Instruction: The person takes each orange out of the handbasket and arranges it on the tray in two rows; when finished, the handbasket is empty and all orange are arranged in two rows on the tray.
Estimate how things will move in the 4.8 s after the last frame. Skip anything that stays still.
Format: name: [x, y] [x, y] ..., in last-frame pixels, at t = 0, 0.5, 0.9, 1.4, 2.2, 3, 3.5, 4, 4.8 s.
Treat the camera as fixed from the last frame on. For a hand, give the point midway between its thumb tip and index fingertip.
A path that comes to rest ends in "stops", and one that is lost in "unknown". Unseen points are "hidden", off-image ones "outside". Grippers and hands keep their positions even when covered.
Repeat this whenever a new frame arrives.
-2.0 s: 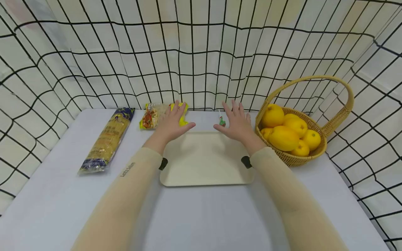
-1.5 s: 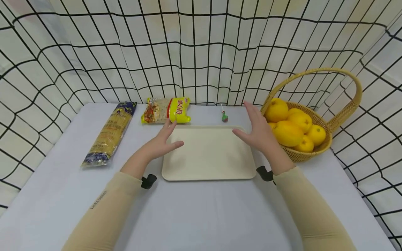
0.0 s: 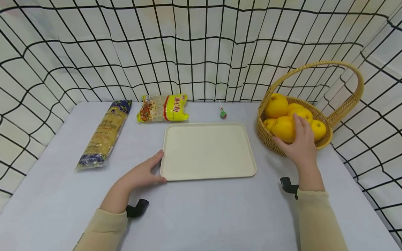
yellow-orange citrus fruit: [286, 129] [284, 129] [280, 126] [251, 121] [204, 121] [179, 124] [176, 126] stops
right hand: [275, 125] [275, 126] [272, 125] [245, 121] [197, 120] [173, 122] [171, 123] [167, 122] [191, 109]

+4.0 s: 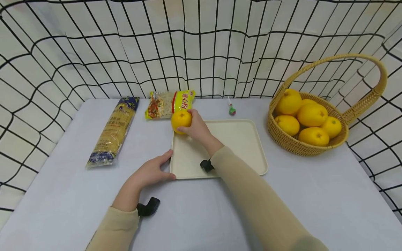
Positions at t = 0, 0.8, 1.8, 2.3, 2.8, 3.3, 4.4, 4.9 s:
yellow-orange citrus fruit: [289, 102] [289, 102] [289, 102] [289, 102] [289, 100] [291, 101] [271, 99] [245, 102]
right hand: [176, 119] [200, 106] [287, 96] [282, 96] [278, 96] [283, 97] [262, 96] [236, 100]

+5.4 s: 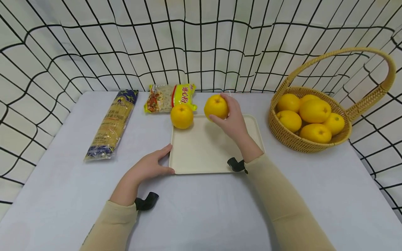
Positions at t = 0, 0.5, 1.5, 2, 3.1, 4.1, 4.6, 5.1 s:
yellow-orange citrus fruit: [216, 109] [205, 115] [204, 115] hidden [204, 117] stops
right hand: [208, 104] [197, 110] [199, 112] unknown

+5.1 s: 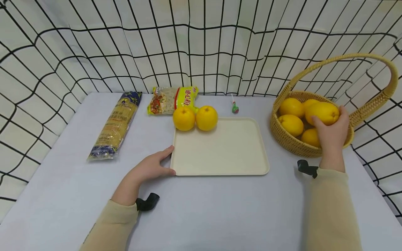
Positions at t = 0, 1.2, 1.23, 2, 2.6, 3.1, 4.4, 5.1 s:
yellow-orange citrus fruit: [322, 114] [327, 114] [327, 114] [311, 105] [256, 106] [237, 105] [230, 120] [229, 120]
right hand: [318, 109] [323, 112] [323, 112] [304, 107] [250, 108] [232, 105] [224, 118] [223, 118]

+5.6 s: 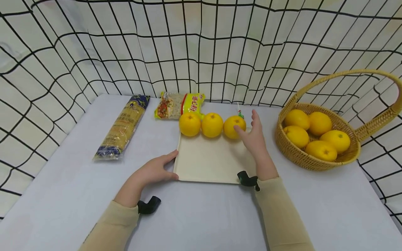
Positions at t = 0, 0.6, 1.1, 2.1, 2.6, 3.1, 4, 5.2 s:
yellow-orange citrus fruit: [296, 137] [296, 137] [296, 137] hidden hidden [297, 131] [294, 119] [260, 126]
right hand: [236, 118] [281, 114] [284, 120] unknown

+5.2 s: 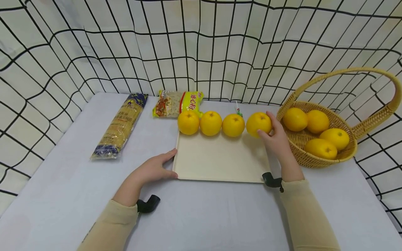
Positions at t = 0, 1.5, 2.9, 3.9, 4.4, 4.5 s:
right hand: [254, 120] [253, 124] [309, 128] [313, 141] [309, 141] [310, 139]

